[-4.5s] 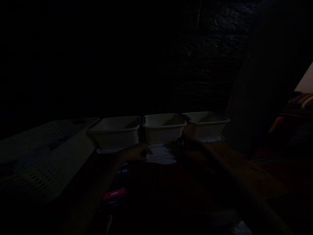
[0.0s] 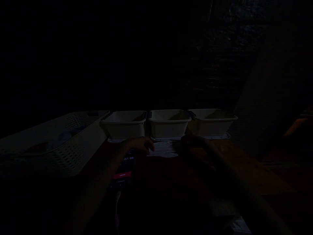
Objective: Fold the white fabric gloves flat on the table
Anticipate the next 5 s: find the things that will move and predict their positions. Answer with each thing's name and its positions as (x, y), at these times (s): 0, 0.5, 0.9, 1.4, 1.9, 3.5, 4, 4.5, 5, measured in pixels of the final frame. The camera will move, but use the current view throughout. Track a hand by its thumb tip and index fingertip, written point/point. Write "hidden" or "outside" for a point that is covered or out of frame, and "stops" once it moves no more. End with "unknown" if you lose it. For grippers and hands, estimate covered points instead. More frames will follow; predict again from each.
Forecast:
white fabric glove: (165, 149) (166, 149) (160, 151) (160, 150) (159, 148) (159, 155) stops
left hand: (150, 155)/(154, 151) (150, 155)/(154, 151) (152, 153)/(156, 151) (152, 160)/(155, 155) (149, 154)/(151, 152) (149, 149)/(152, 145) (147, 148)/(152, 143) (149, 142)/(154, 142) (149, 150)/(152, 146)

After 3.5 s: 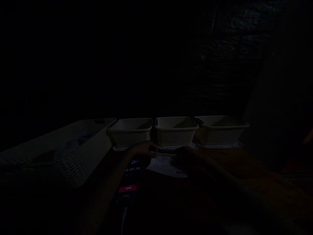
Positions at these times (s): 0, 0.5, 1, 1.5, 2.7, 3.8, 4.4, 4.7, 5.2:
left hand: (156, 158)/(158, 154) (154, 157)/(159, 152) (156, 151)/(160, 151) (155, 160)/(158, 155) (157, 159)/(158, 156) (156, 163)/(158, 159) (157, 162)/(158, 159) (157, 161)/(159, 158) (157, 158)/(159, 155)
right hand: (179, 159)/(178, 159) (182, 153)/(178, 153) (183, 156)/(180, 157) (181, 156)/(176, 156) (180, 156)/(178, 157) unknown

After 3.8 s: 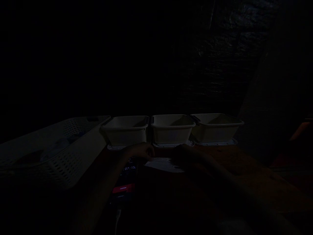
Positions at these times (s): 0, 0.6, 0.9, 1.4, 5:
white fabric glove: (164, 164) (163, 161) (162, 161) (162, 158) (163, 158)

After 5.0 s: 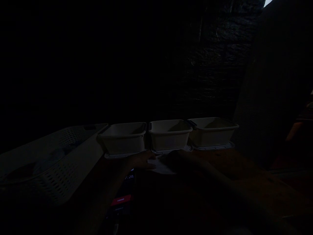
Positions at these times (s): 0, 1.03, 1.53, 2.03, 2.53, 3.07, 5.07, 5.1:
white fabric glove: (162, 165) (165, 166) (165, 168) (165, 166) (164, 165) (164, 165) (173, 183) (173, 183)
left hand: (155, 169)/(156, 160) (153, 174)/(156, 159) (148, 172)/(155, 160) (148, 171)/(155, 159) (149, 171)/(155, 159) (148, 171)/(154, 158) (154, 169)/(153, 164) (154, 169)/(153, 165)

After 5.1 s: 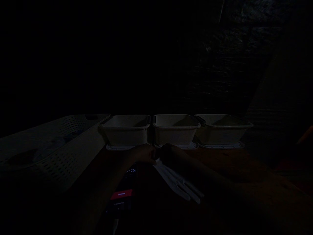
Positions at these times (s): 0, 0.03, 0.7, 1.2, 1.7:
white fabric glove: (175, 179) (176, 180) (169, 171) (167, 162) (168, 157)
left hand: (156, 164)/(155, 159) (156, 164)/(155, 159) (159, 152)/(160, 150) (160, 143)/(159, 142) (164, 144)/(163, 145)
right hand: (165, 158)/(164, 155) (165, 159)/(164, 155) (169, 148)/(167, 147) (170, 142)/(169, 141) (173, 136)/(171, 134)

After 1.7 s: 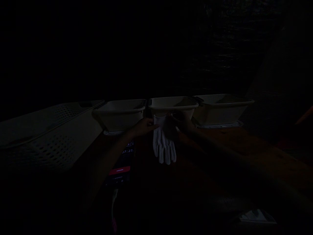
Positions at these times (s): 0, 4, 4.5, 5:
white fabric glove: (164, 138) (161, 143) stops
left hand: (161, 125)/(159, 127) (146, 141)/(149, 136) (144, 141)/(148, 136) (143, 141)/(147, 136)
right hand: (169, 116)/(167, 115) (173, 139)/(169, 138) (181, 141)/(175, 137) (185, 140)/(179, 137)

